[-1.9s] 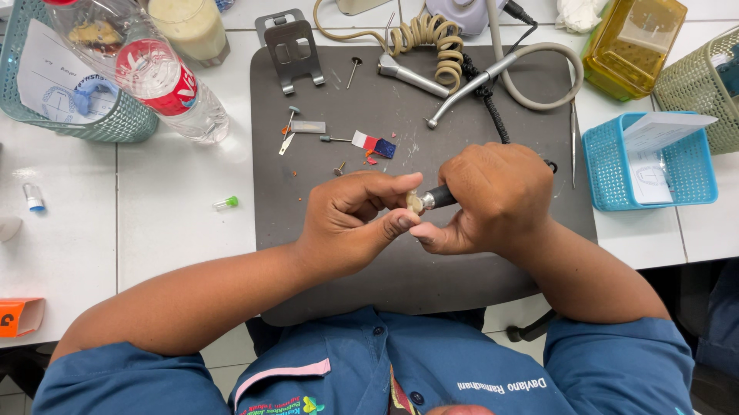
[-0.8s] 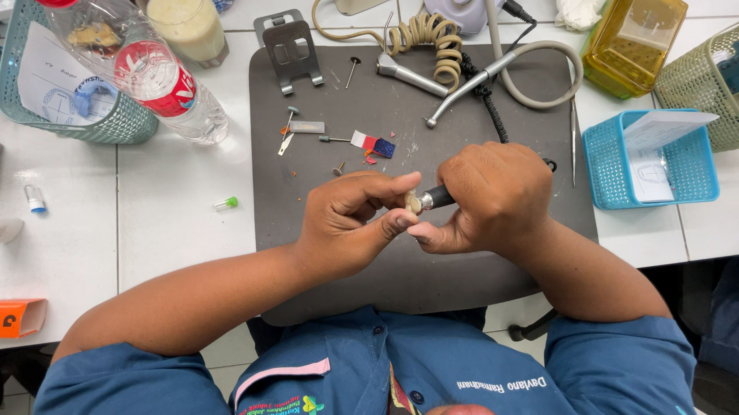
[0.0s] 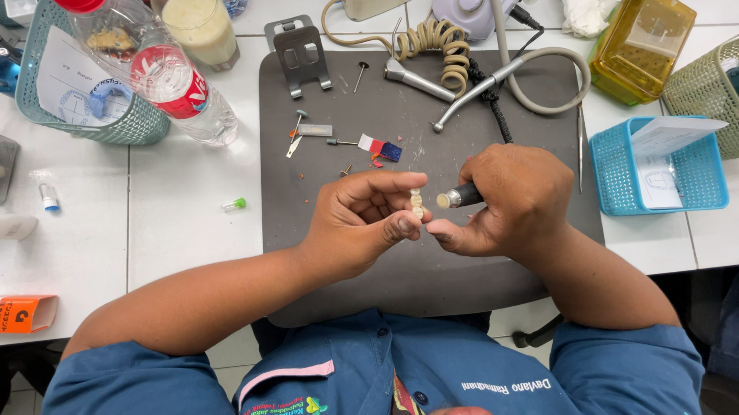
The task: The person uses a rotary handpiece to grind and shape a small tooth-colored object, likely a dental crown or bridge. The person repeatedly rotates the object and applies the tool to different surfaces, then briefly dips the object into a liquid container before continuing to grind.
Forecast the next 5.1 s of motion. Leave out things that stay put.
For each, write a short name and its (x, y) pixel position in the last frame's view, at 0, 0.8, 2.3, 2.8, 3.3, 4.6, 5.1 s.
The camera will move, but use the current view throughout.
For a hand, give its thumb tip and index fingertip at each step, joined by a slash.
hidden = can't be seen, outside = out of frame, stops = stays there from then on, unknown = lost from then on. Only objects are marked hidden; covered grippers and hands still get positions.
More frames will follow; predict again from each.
black rotary handpiece with grinding disc: (468, 195) (471, 203) (473, 226) (465, 224) (458, 193) (449, 200) (451, 199)
left hand: (410, 222)/(421, 181) (411, 227)/(410, 199) (418, 224)/(411, 202) (408, 208)/(414, 192) (410, 215)/(413, 204) (415, 219)/(414, 210) (415, 220)/(413, 212)
right hand: (420, 223)/(473, 189) (425, 224)/(470, 196) (436, 208)/(434, 197) (423, 204)/(430, 190) (415, 221)/(460, 185) (414, 231)/(459, 191) (414, 229)/(459, 189)

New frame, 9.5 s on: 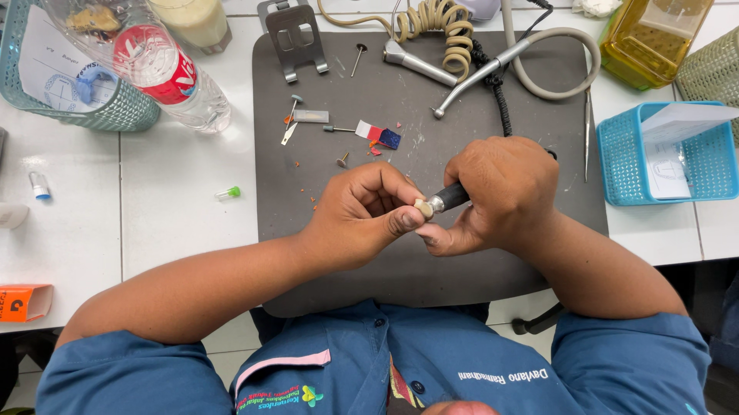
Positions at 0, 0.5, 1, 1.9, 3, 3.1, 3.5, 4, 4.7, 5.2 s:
left hand: (413, 214)/(415, 205) (412, 215)/(412, 204) (412, 214)/(412, 205) (412, 213)/(414, 204) (414, 214)/(415, 206) (409, 213)/(412, 204) (410, 209)/(413, 199) (403, 202)/(405, 191) (406, 211)/(406, 199) (410, 214)/(409, 201)
right hand: (410, 227)/(460, 186) (411, 227)/(462, 185) (411, 224)/(465, 185) (411, 225)/(463, 185) (411, 226)/(461, 185) (409, 223)/(464, 186) (412, 220)/(467, 182) (411, 210)/(469, 185) stops

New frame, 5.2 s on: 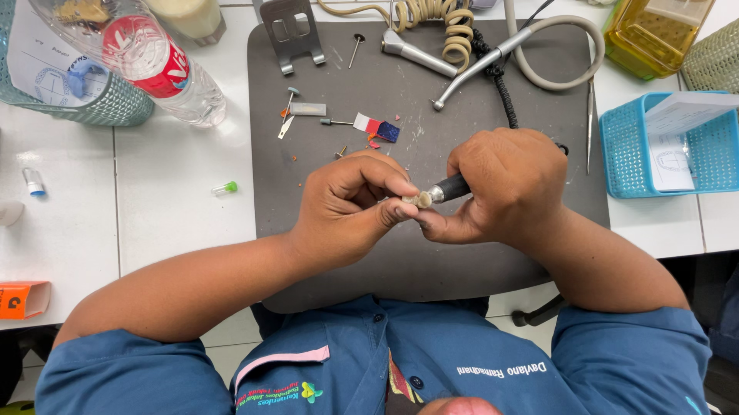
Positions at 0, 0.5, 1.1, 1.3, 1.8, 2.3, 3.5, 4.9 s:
black rotary handpiece with grinding disc: (451, 188) (453, 187) (450, 190) (449, 192) (447, 189) (452, 186) (466, 196) (453, 193)

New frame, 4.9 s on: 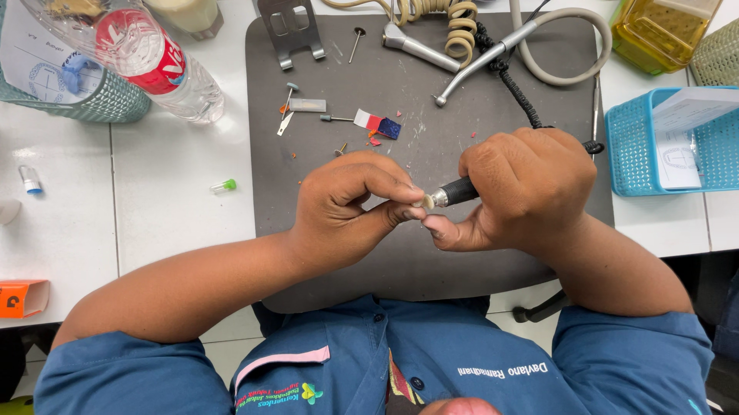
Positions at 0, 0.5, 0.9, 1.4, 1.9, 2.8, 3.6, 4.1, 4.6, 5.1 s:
black rotary handpiece with grinding disc: (457, 193) (457, 194) (456, 191) (455, 192) (456, 193) (487, 170) (459, 193) (458, 194) (458, 198) (474, 212)
left hand: (420, 213)/(416, 198) (422, 212)/(416, 199) (418, 207)/(415, 194) (416, 209)/(410, 196) (417, 208)/(412, 194) (410, 210)/(401, 194) (419, 209)/(413, 199) (418, 209)/(412, 199) (419, 207)/(412, 197) (405, 194)/(410, 181)
right hand: (416, 215)/(480, 177) (415, 220)/(480, 179) (414, 215)/(481, 177) (414, 215)/(481, 177) (416, 213)/(484, 179) (431, 189)/(496, 159) (417, 212)/(485, 180) (419, 209)/(483, 181) (413, 207)/(479, 183) (423, 204)/(466, 179)

